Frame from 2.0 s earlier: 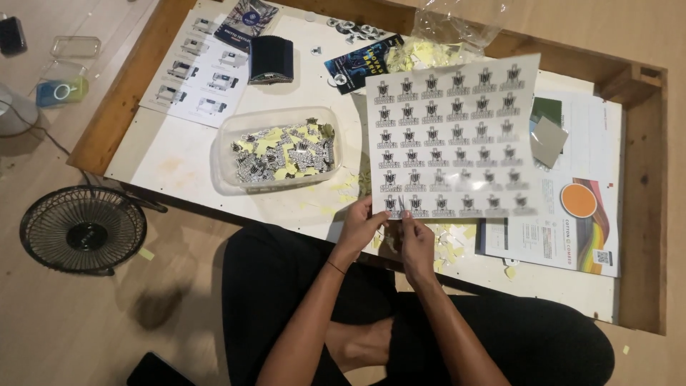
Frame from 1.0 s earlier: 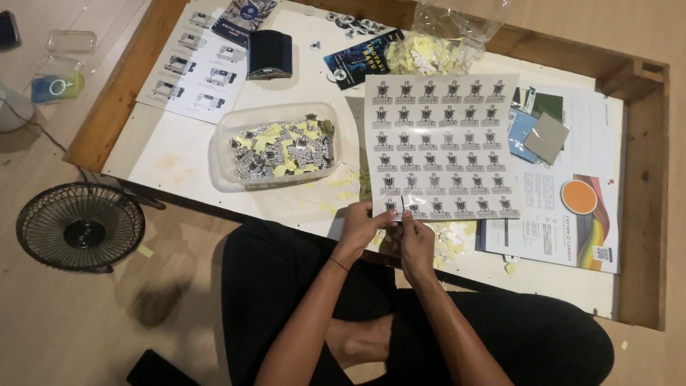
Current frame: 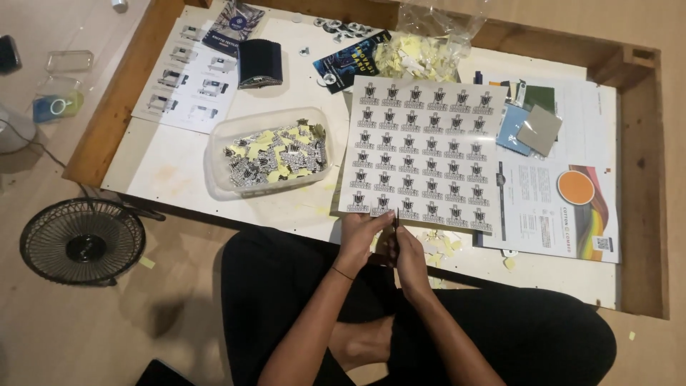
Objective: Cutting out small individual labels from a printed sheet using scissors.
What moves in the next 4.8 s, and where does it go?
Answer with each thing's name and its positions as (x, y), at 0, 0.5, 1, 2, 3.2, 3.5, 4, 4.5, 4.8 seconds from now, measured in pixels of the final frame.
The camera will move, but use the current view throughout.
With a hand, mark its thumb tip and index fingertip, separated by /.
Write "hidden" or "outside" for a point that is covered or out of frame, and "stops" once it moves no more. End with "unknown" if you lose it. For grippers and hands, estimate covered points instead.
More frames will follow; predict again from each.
printed label sheet: (421, 152) (422, 153) (425, 152) (417, 152) (406, 150) (403, 156) (410, 158) stops
small dark scissors: (396, 226) (396, 224) (399, 223) (401, 220) (399, 238) (403, 247) (403, 236) stops
left hand: (391, 216)/(378, 212) (394, 215)/(384, 211) (393, 216)/(383, 218) (393, 227)/(385, 223) (387, 217)/(386, 220) (383, 212)/(372, 218) (396, 221)/(362, 215) (397, 226)/(368, 212) (398, 228)/(370, 220)
right hand: (401, 229)/(388, 244) (405, 230)/(387, 240) (408, 226)/(395, 242) (406, 222)/(395, 232) (402, 236)/(398, 253) (412, 248)/(402, 244) (411, 240)/(401, 230) (412, 238)/(392, 247) (412, 237)/(394, 251)

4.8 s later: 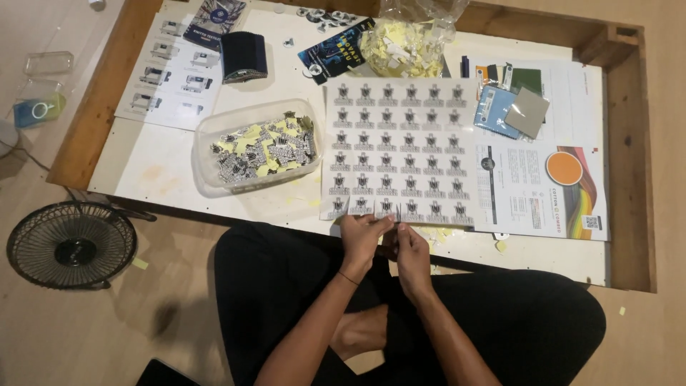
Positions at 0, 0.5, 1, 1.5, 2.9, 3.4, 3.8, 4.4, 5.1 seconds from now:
printed label sheet: (400, 151) (396, 155) (391, 158) (393, 156) (392, 156) (394, 160) (394, 162) (409, 165) (404, 162)
small dark scissors: (398, 222) (400, 219) (399, 221) (408, 249) (417, 233) (420, 229) (420, 229) (431, 251) (485, 231)
left hand: (391, 218)/(363, 212) (393, 224)/(371, 207) (394, 224)/(378, 213) (408, 215)/(382, 219) (406, 226)/(378, 216) (407, 234)/(382, 224) (413, 235)/(377, 220) (405, 228)/(361, 208) (435, 228)/(414, 216)
right hand: (405, 226)/(387, 241) (406, 219)/(397, 240) (405, 220)/(397, 240) (418, 250)/(407, 244) (425, 236)/(407, 246) (426, 228)/(414, 249) (426, 227)/(415, 250) (428, 254)/(423, 252) (459, 225)/(466, 231)

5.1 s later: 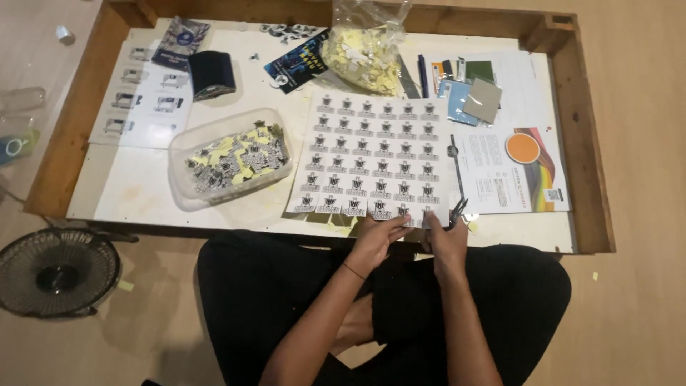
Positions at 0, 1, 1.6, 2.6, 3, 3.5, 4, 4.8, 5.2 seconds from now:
small dark scissors: (454, 216) (421, 230) (420, 229) (419, 229) (419, 230) (418, 227) stops
left hand: (408, 218)/(389, 210) (414, 217)/(399, 215) (415, 216)/(399, 216) (415, 220)/(400, 219) (418, 219)/(399, 219) (412, 227)/(395, 221) (410, 231)/(397, 225) (410, 225)/(393, 221) (410, 227)/(394, 219)
right hand: (430, 213)/(437, 218) (426, 234)/(415, 244) (426, 234)/(417, 248) (426, 234)/(416, 248) (426, 233)/(416, 247) (423, 230)/(416, 245) (422, 226)/(412, 243) stops

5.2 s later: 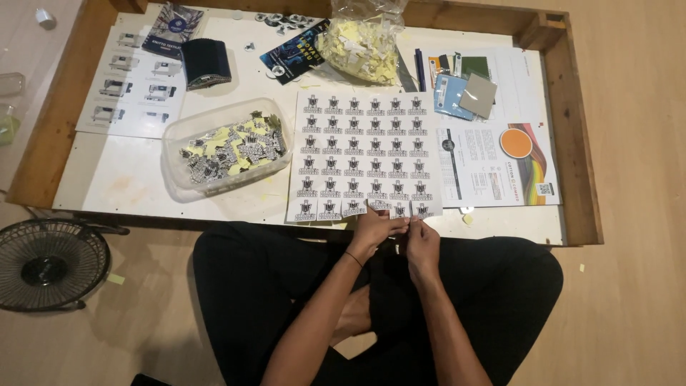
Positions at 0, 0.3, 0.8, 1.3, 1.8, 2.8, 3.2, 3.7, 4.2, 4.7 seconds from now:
printed label sheet: (364, 155) (368, 156) (367, 152) (368, 155) (367, 156) (432, 186) (423, 159) (339, 114) (290, 110) (285, 108)
small dark scissors: (411, 219) (414, 222) (444, 223) (446, 224) (448, 222) (505, 212) (549, 190) (439, 181) (388, 192) (373, 192)
left hand: (404, 222)/(388, 214) (408, 220)/(392, 211) (407, 218)/(394, 214) (407, 212)/(401, 218) (407, 207)/(404, 214) (382, 258)/(375, 236) (395, 262)/(390, 236) (368, 209)/(365, 199) (345, 183)/(340, 171) (343, 185)/(331, 167)
right hand: (415, 219)/(404, 235) (419, 219)/(411, 230) (429, 212)/(428, 225) (429, 216)/(428, 230) (431, 216)/(432, 226) (498, 182)/(503, 181) (520, 171)/(525, 168) (439, 178)/(428, 180) (397, 195)/(382, 195) (381, 197)/(367, 186)

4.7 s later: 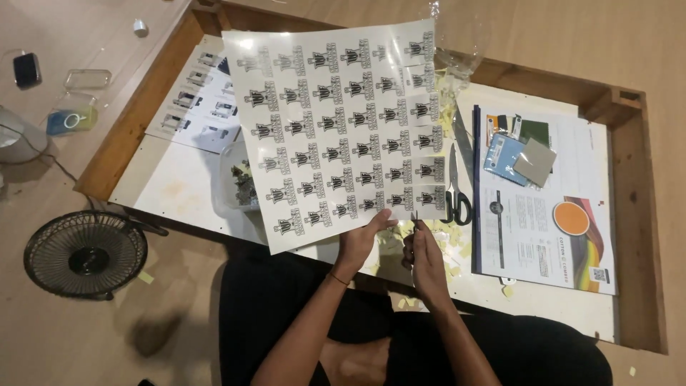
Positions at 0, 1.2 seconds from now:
right hand: (422, 234)/(408, 221) (422, 229)/(406, 240)

